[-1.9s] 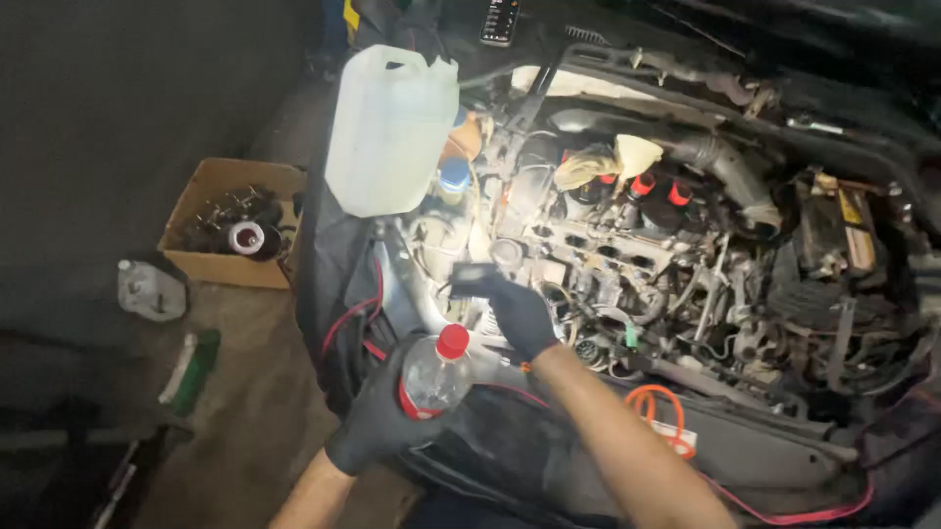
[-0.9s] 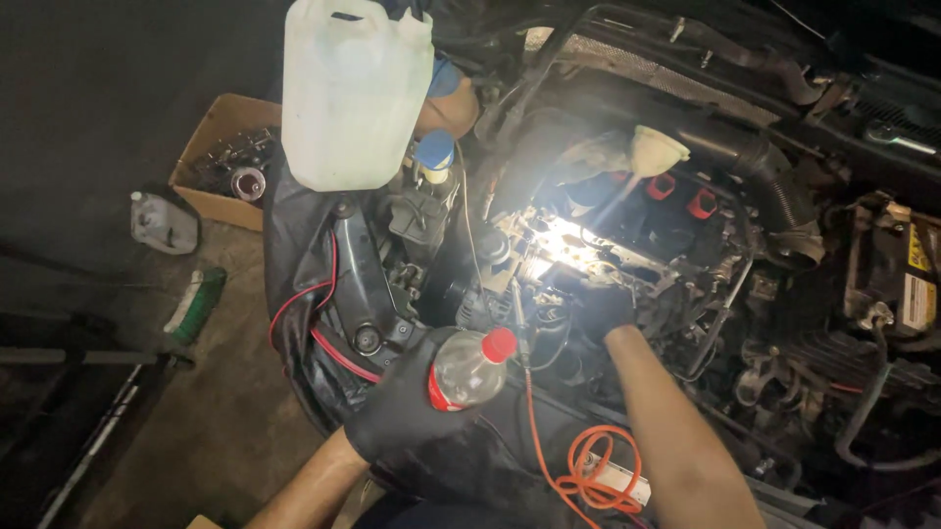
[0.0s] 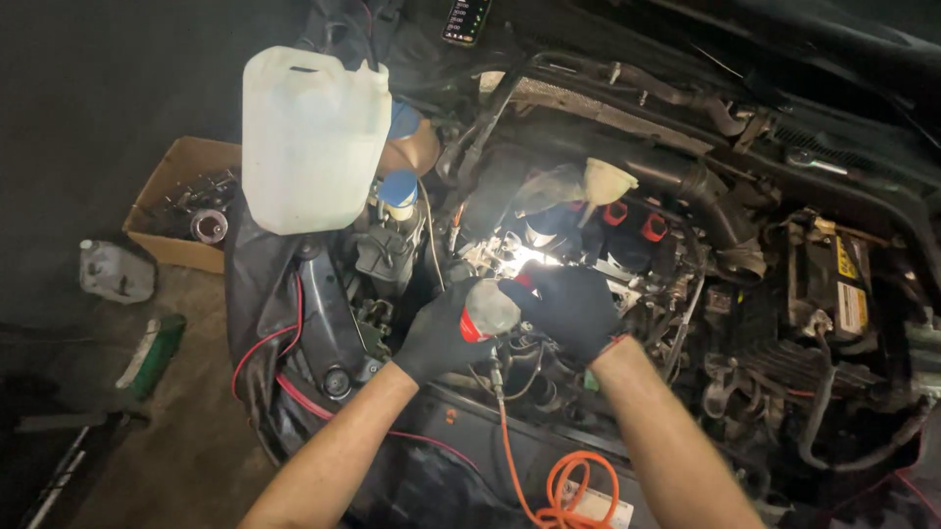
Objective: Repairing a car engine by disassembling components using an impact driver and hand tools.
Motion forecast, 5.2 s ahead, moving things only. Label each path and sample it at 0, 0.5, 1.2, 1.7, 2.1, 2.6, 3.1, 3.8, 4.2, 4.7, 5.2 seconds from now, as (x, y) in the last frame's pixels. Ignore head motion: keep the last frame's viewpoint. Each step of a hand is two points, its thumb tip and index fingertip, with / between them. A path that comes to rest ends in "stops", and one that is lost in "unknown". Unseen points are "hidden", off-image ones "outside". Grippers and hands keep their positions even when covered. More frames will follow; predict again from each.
clear plastic bottle with red label: (490, 310) (471, 291) (464, 300) (462, 300) (464, 305) (468, 303) (468, 301) (471, 300) stops
pale yellow plastic funnel: (606, 182) (607, 185) (621, 187) (522, 288) (503, 286) stops
left hand: (500, 342)/(482, 282) (487, 323)/(466, 271) (473, 327)/(462, 277) (478, 333)/(454, 284) (481, 331)/(458, 291) (480, 334)/(454, 284) (478, 331)/(457, 278) (492, 329)/(466, 290) (499, 326)/(470, 282) stops
right hand: (507, 286)/(521, 289) (606, 217)/(611, 212) (636, 210)/(633, 208) (541, 297)/(546, 304) (527, 294)/(530, 297) (524, 284)/(526, 294) (522, 292)/(527, 297) (524, 297)/(527, 299) stops

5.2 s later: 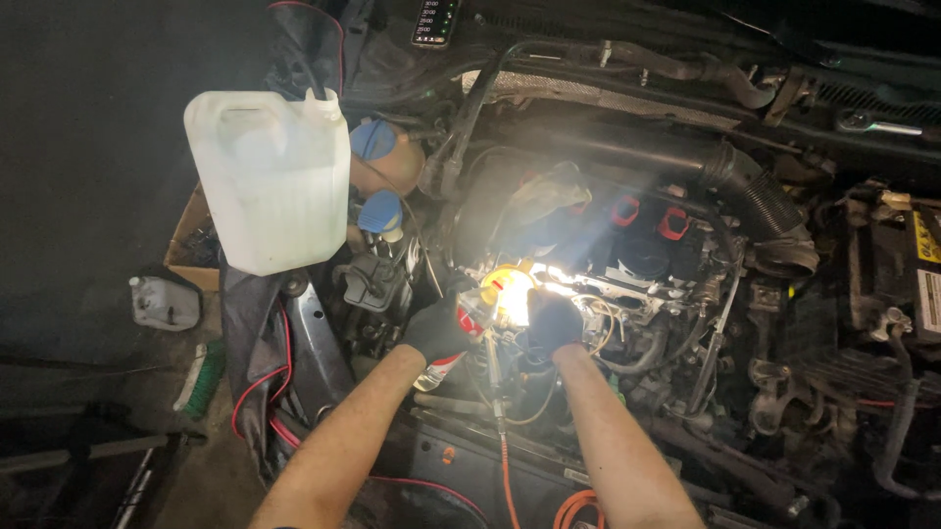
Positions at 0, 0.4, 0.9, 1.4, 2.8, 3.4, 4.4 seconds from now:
clear plastic bottle with red label: (469, 314) (470, 306) (444, 319) (445, 321) (462, 320) stops
left hand: (494, 342)/(462, 293) (487, 343)/(458, 284) (462, 349)/(429, 300) (470, 346)/(442, 290) (474, 354)/(450, 300) (481, 347)/(454, 295) (485, 348)/(452, 294)
right hand: (538, 308)/(538, 307) (536, 308)/(537, 307) (530, 289)/(535, 306) (523, 293)/(526, 312) (524, 291)/(526, 306) (529, 295)/(535, 307) (527, 299)/(534, 311)

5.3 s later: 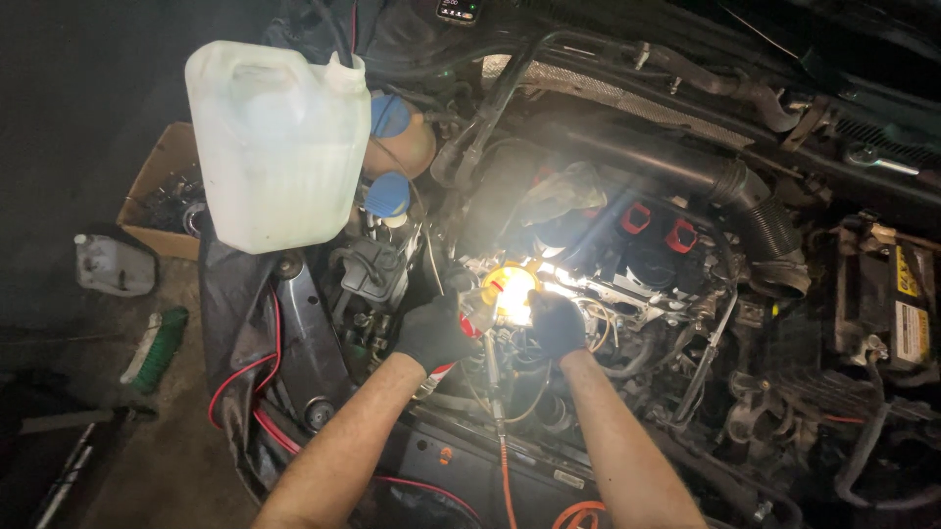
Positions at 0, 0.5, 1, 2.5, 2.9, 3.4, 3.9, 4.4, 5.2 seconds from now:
pale yellow plastic funnel: (510, 291) (514, 290) (516, 291) (547, 308) (579, 330) (578, 357) (546, 317) (523, 288) (514, 288)
left hand: (489, 347)/(455, 290) (482, 340)/(455, 277) (475, 338)/(449, 277) (477, 336)/(446, 274) (477, 334)/(448, 286) (469, 343)/(438, 282) (475, 353)/(444, 300) (492, 360)/(464, 293) (490, 342)/(462, 288)
right hand: (530, 299)/(536, 312) (528, 293)/(532, 310) (531, 293)/(532, 301) (558, 329)/(565, 320) (592, 362)/(592, 344) (601, 393)/(599, 375) (562, 342)/(566, 339) (542, 301)/(543, 300) (537, 308)/(536, 306)

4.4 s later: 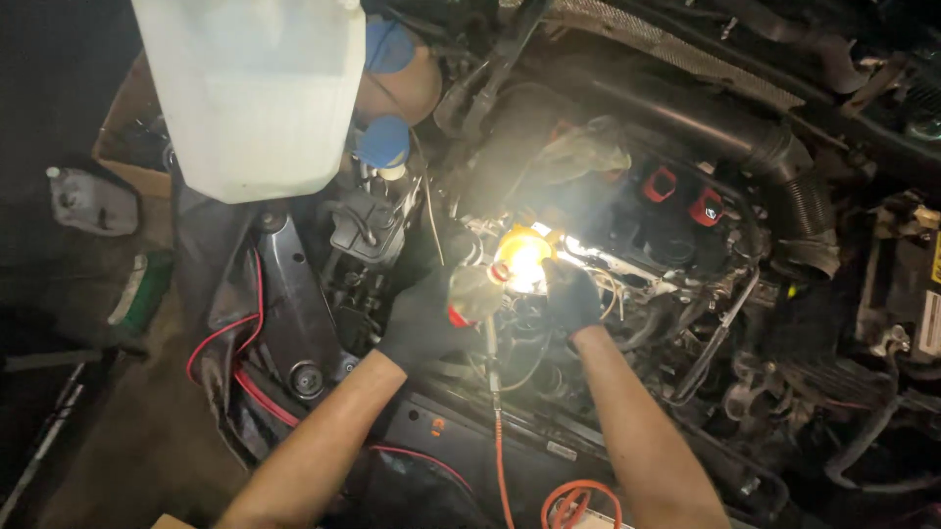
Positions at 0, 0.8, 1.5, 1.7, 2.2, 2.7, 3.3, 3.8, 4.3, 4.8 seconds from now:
clear plastic bottle with red label: (472, 294) (477, 281) (478, 282) (481, 281) (456, 277) (452, 282) (455, 284) (481, 291) (481, 283) (481, 283)
left hand: (489, 338)/(462, 263) (487, 316)/(460, 256) (487, 316)/(463, 262) (493, 317)/(467, 260) (477, 310)/(444, 248) (468, 313)/(437, 255) (487, 314)/(452, 243) (491, 330)/(473, 273) (474, 296)/(473, 265) (474, 292)/(471, 264)

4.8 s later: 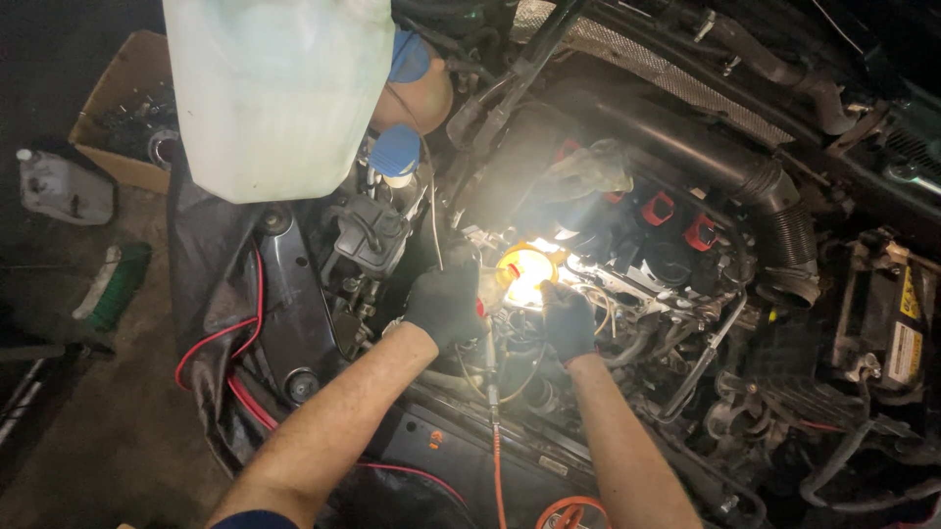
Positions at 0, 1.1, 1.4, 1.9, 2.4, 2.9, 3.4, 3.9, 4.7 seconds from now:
clear plastic bottle with red label: (485, 291) (452, 280) (452, 280) (451, 284) (450, 283) (451, 283) (455, 285) (457, 286) (454, 298)
pale yellow plastic funnel: (525, 273) (526, 280) (519, 280) (520, 279) (521, 269) (526, 267) (529, 269) (535, 270) (600, 300)
left hand: (477, 300)/(477, 272) (479, 307)/(446, 241) (478, 309)/(445, 245) (479, 315)/(445, 248) (477, 315)/(447, 239) (477, 313)/(444, 242) (473, 317)/(445, 244) (468, 322)/(442, 253) (448, 336)/(448, 265)
right hand: (544, 287)/(542, 293) (543, 288)/(543, 294) (538, 288)/(537, 293) (538, 289)/(540, 294) (533, 282)/(526, 300) (529, 288)/(523, 308) (523, 290)/(517, 315) (533, 289)/(524, 312) (605, 345)/(606, 365)

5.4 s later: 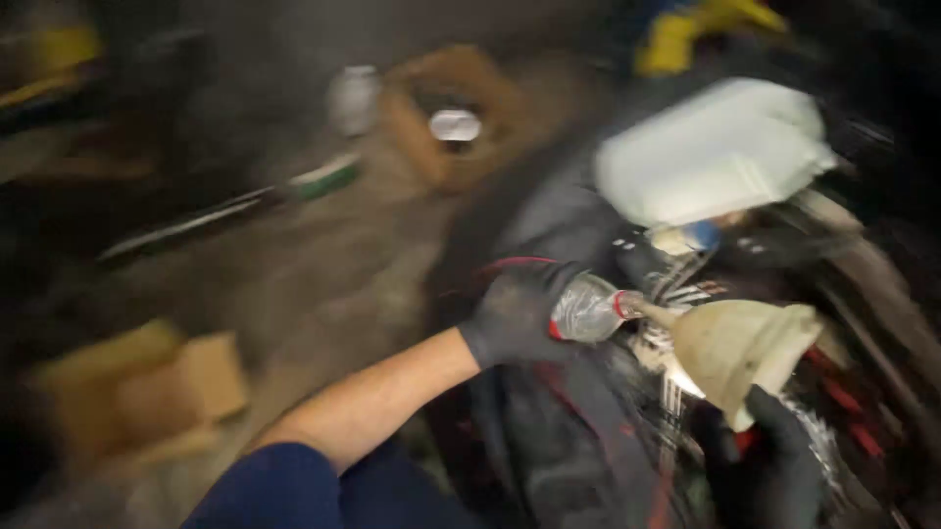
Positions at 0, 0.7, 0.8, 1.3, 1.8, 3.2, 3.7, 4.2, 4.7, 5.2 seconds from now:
clear plastic bottle with red label: (585, 310) outside outside outside outside outside outside hidden hidden hidden
red bottle cap: (744, 438) outside outside hidden hidden hidden outside hidden hidden hidden
pale yellow plastic funnel: (735, 350) outside outside outside outside outside outside hidden hidden hidden
left hand: (585, 340)/(588, 269) (35, 157)/outside outside outside outside outside (12, 142)/(5, 137) (314, 214)/(302, 217) (477, 362)/(480, 356) (614, 397)/(617, 377)
right hand: (712, 403)/(734, 381) outside/(18, 74) outside outside outside outside outside (298, 173)/(317, 178) (481, 372)/(498, 382) (667, 423)/(675, 432)

